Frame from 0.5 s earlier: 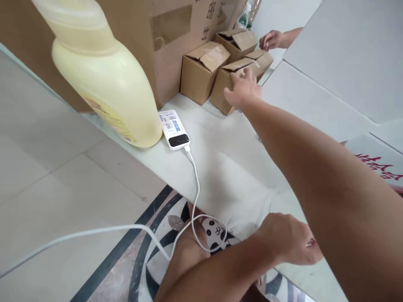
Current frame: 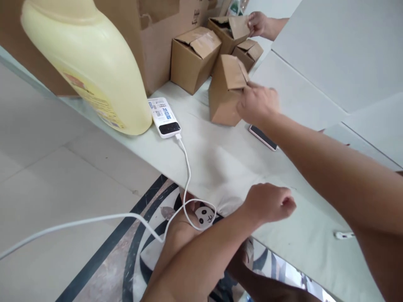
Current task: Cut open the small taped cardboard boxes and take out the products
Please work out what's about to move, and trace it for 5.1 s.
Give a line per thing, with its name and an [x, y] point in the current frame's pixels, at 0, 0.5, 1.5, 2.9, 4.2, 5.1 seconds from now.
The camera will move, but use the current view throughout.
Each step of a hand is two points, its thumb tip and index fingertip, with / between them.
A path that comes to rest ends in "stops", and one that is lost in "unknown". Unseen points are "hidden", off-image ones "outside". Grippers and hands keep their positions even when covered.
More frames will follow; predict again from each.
narrow taped cardboard box: [227, 91] [325, 207] [333, 220] [350, 241] [357, 246] [360, 248]
white utility knife: [344, 235] [344, 235] [344, 235] [347, 214] outside outside
left hand: [287, 200]/[282, 208] [289, 173]/[283, 162] [337, 207]/[322, 184] [339, 215]/[322, 194] [341, 221]/[321, 197] [338, 231]/[316, 201]

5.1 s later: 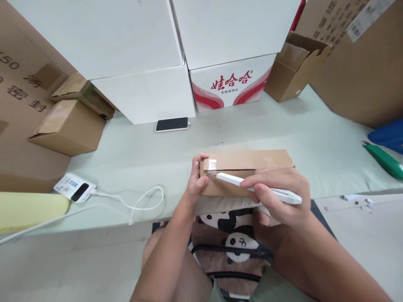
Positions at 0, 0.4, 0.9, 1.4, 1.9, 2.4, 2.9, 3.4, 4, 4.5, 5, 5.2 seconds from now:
narrow taped cardboard box: [246, 170] [245, 171] [245, 171] [244, 172] [243, 172] [246, 172] [249, 174] [251, 177] [255, 177] [254, 176] [253, 176] [249, 176]
white utility knife: [255, 186] [255, 189] [253, 187] [264, 185] [286, 189] [287, 141] [270, 148] stops
left hand: [207, 178]/[205, 158] [207, 179]/[206, 159] [207, 178]/[206, 159] [208, 180]/[206, 157] [207, 179]/[206, 155] [207, 173]/[200, 160] [207, 175]/[214, 166] [200, 175]/[214, 165] [207, 181]/[218, 174] [198, 178]/[202, 171] [195, 178]/[186, 168] [206, 202]/[202, 190]
right hand: [251, 183]/[238, 195] [253, 185]/[237, 189] [253, 184]/[241, 191] [264, 179]/[253, 188] [295, 181]/[283, 188] [275, 160]/[276, 157] [298, 162]/[283, 165] [312, 180]/[275, 178] [326, 195]/[289, 181] [321, 191]/[292, 180] [311, 196]/[287, 178] [302, 195]/[284, 180]

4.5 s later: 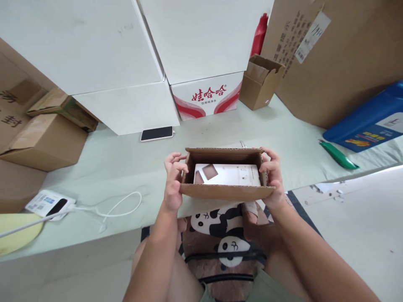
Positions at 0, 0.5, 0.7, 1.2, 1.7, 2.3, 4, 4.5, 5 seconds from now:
narrow taped cardboard box: [225, 175] [222, 175] [218, 176] [218, 182] [216, 183] [199, 182] [175, 155] stops
white Super Meal product box: [227, 174] [227, 174] [227, 174] [235, 176] [226, 174] [220, 134] [293, 127] [274, 122] [260, 120]
left hand: [175, 181]/[182, 175] [172, 181]/[165, 173] [177, 198]/[174, 188] [233, 182]/[232, 166] [223, 190]/[219, 166] [197, 152]/[185, 113] [244, 204]/[243, 210] [243, 205]/[242, 211] [246, 210]/[243, 211]
right hand: [275, 182]/[258, 176] [268, 187]/[254, 175] [261, 187]/[251, 177] [256, 183]/[249, 174] [250, 182]/[245, 175] [233, 188]/[240, 158] [307, 134]/[300, 131] [289, 125]/[291, 132] unknown

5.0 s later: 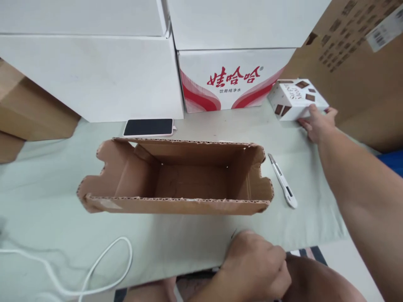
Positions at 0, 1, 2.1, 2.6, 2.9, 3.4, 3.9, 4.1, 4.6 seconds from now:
narrow taped cardboard box: [178, 178] [206, 165] hidden [283, 83] stops
taped cardboard box with torn flap: [33, 105] [33, 105] [33, 105] [33, 105] [33, 105] [36, 108] [56, 106] [46, 108] [53, 108]
left hand: [280, 267]/[274, 267] [259, 260]/[256, 259] [266, 248]/[261, 248] [259, 253]/[256, 250] [249, 256]/[248, 249] [202, 261]/[200, 257] unknown

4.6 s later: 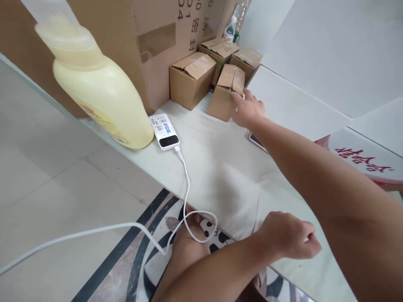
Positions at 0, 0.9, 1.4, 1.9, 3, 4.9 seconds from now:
white utility knife: [363, 269] [363, 269] [363, 269] [363, 269] [358, 268] outside
taped cardboard box with torn flap: [227, 92] [240, 130] [326, 217] [333, 225] [340, 234] [340, 232]
left hand: [312, 243]/[303, 242] [299, 217]/[294, 221] [298, 197]/[297, 180] [309, 195]/[300, 182] [322, 218]/[318, 195] [322, 218]/[319, 196]
right hand: [233, 112]/[231, 94] [266, 152]/[263, 134] unknown

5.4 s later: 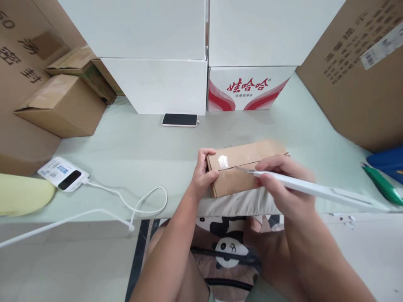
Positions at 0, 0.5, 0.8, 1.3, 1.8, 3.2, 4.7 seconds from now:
white utility knife: hidden [269, 192] [281, 192] [293, 196] [321, 203] hidden hidden
taped cardboard box with torn flap: [246, 168] [249, 167] [251, 167] [251, 168] [248, 168] [248, 168] [254, 170]
left hand: [218, 173]/[212, 155] [218, 173]/[212, 155] [219, 173]/[212, 155] [218, 173]/[213, 154] [216, 172]/[212, 154] [217, 155]/[214, 150] [213, 154]/[211, 148]
right hand: [256, 173]/[256, 174] [233, 179]/[238, 180] [234, 177]/[237, 180] [243, 175]/[245, 181] [255, 172]/[260, 179] [287, 160]/[277, 157] [289, 159]/[281, 166]

